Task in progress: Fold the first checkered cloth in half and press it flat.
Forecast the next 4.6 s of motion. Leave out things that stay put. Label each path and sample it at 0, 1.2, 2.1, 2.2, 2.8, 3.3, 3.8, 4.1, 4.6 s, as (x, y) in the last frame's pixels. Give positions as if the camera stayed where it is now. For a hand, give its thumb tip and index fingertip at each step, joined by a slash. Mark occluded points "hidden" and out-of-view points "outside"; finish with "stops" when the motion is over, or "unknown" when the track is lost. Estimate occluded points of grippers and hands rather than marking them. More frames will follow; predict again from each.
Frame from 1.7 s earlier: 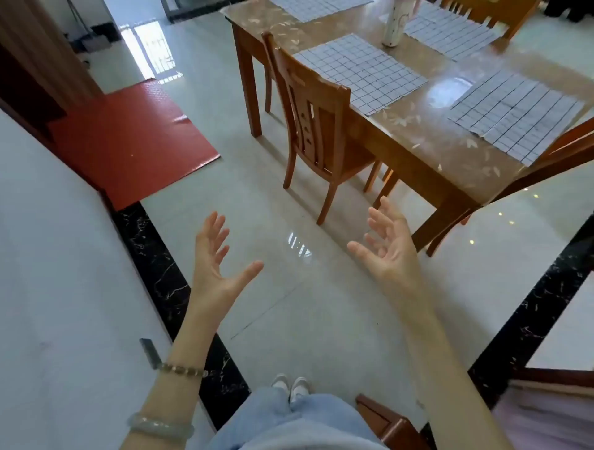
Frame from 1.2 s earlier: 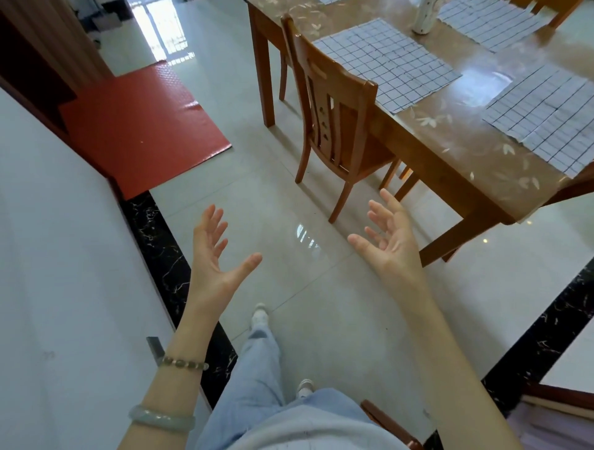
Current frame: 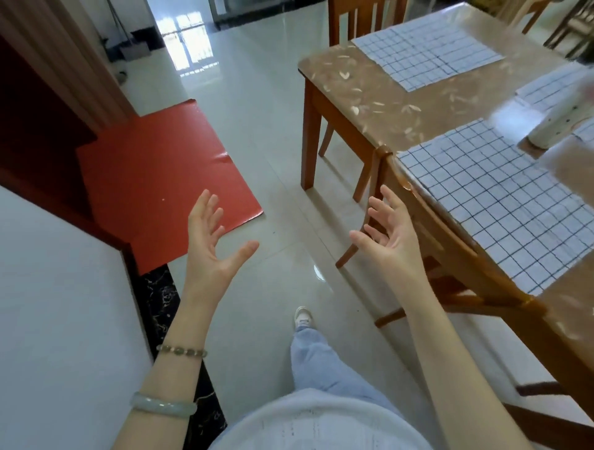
left hand: (259, 241)/(212, 189) outside outside outside outside outside outside outside (466, 17)/(481, 25)
right hand: (346, 231)/(378, 185) (256, 1)/outside outside outside outside outside outside outside (407, 48)/(412, 58)

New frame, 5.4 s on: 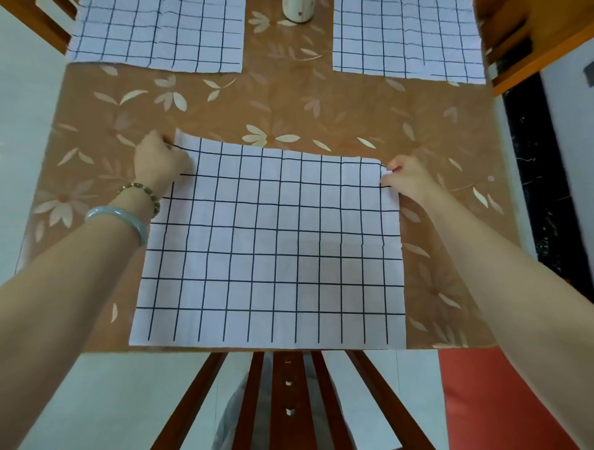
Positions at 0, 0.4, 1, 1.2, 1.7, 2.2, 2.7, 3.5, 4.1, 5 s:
white checkered cloth: (277, 243) (281, 230) (284, 280) (282, 277) (286, 285) stops
left hand: (182, 157)/(173, 150) (153, 148)/(143, 156) (136, 324)/(148, 317) (136, 326)/(149, 321) (153, 348)/(164, 339) (238, 273)/(233, 240) (247, 273)/(223, 239) (190, 270)/(160, 243) (235, 286)/(219, 255) (195, 291)/(157, 290)
right hand: (383, 181)/(384, 173) (416, 169)/(416, 162) (431, 294)/(415, 289) (424, 301)/(409, 298) (421, 303)/(408, 301) (317, 274)/(312, 248) (308, 271)/(314, 243) (385, 254)/(393, 229) (311, 277)/(309, 250) (298, 300)/(295, 260)

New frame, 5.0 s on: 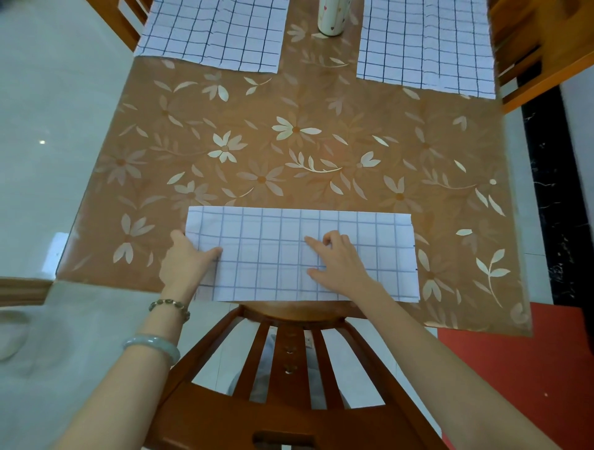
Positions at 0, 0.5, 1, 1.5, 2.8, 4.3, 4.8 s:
white checkered cloth: (300, 254) (271, 250) (253, 248) (314, 249) (320, 258) stops
left hand: (220, 248)/(189, 243) (185, 227)/(180, 227) (175, 223)/(170, 197) (338, 234)/(331, 205) (299, 248)/(285, 215) (288, 249)/(276, 220) (283, 251)/(260, 237)
right hand: (307, 266)/(308, 233) (279, 265)/(282, 228) (253, 274)/(264, 220) (352, 234)/(346, 231) (369, 241)/(372, 227) (356, 251)/(360, 230) (314, 263)/(318, 234)

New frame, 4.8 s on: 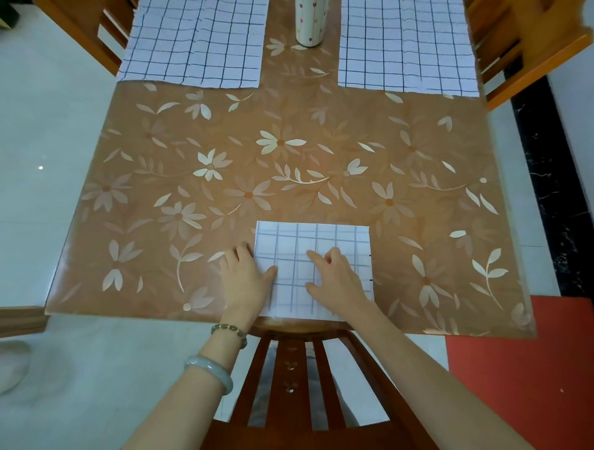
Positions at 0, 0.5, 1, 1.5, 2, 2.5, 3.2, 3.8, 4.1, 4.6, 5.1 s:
white checkered cloth: (312, 271) (314, 270) (289, 269) (306, 269) (312, 267) (311, 272) (311, 272) (311, 272) (311, 271) (293, 307) (131, 349)
left hand: (273, 266)/(250, 254) (269, 283)/(266, 259) (251, 277)/(255, 242) (299, 276)/(294, 233) (337, 281)/(329, 247) (307, 266)/(297, 239) (291, 274)/(285, 242) (292, 290)/(291, 257) (300, 266)/(278, 249) (281, 299)/(286, 287) (108, 405)/(121, 366)
right hand: (306, 277)/(308, 247) (307, 294)/(308, 238) (276, 295)/(281, 230) (306, 252)/(310, 230) (335, 243)/(335, 249) (339, 249)/(338, 235) (322, 255)/(335, 226) (327, 293)/(338, 260) (325, 295)/(338, 265) (308, 259)/(306, 225) (159, 297)/(159, 294)

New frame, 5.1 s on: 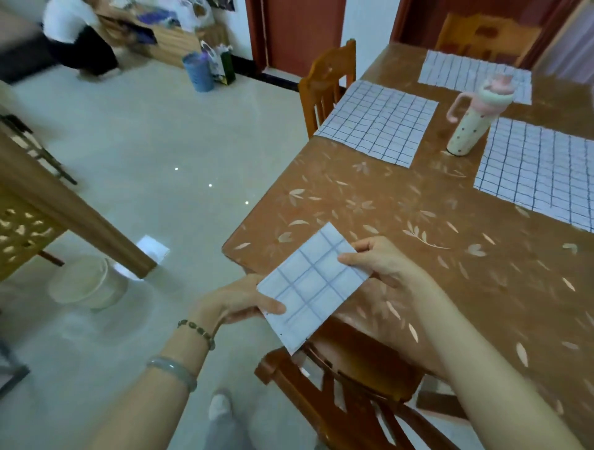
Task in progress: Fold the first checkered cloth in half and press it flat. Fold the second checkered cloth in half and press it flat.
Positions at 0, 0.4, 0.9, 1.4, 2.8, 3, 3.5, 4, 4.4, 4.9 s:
white checkered cloth: (311, 285) (193, 250) (183, 215) (230, 156) (329, 153) (328, 159) stops
left hand: (284, 313)/(296, 294) (158, 255)/(164, 250) (153, 210)/(159, 211) (204, 151)/(206, 153) (311, 147)/(305, 145) (311, 152)/(306, 149) (311, 164)/(322, 157) (324, 121)/(339, 120) (307, 32)/(325, 26) (311, 19)/(333, 7)
right hand: (339, 262)/(339, 260) (223, 250)/(232, 250) (208, 222)/(211, 221) (251, 164)/(252, 163) (349, 166)/(351, 164) (347, 171)/(348, 171) (332, 165)/(350, 175) (332, 137)/(345, 144) (318, 43)/(338, 39) (312, 29)/(339, 22)

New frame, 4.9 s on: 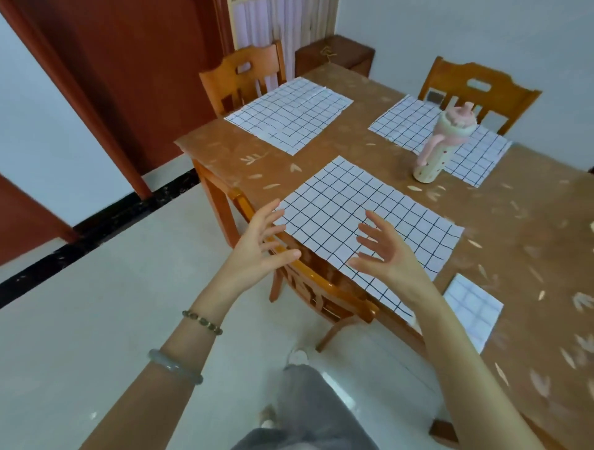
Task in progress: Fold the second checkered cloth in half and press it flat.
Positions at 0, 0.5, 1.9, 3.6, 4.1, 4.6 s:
white checkered cloth: (369, 232) (369, 232) (359, 242) (356, 235) (357, 225) (357, 225)
left hand: (302, 250)/(280, 199) (321, 180)/(314, 147) (349, 166)/(352, 153) unknown
right hand: (345, 262)/(363, 210) (362, 198)/(377, 167) (450, 230)/(453, 222) (428, 281)/(419, 280) (427, 251)/(420, 243) (365, 218)/(374, 220)

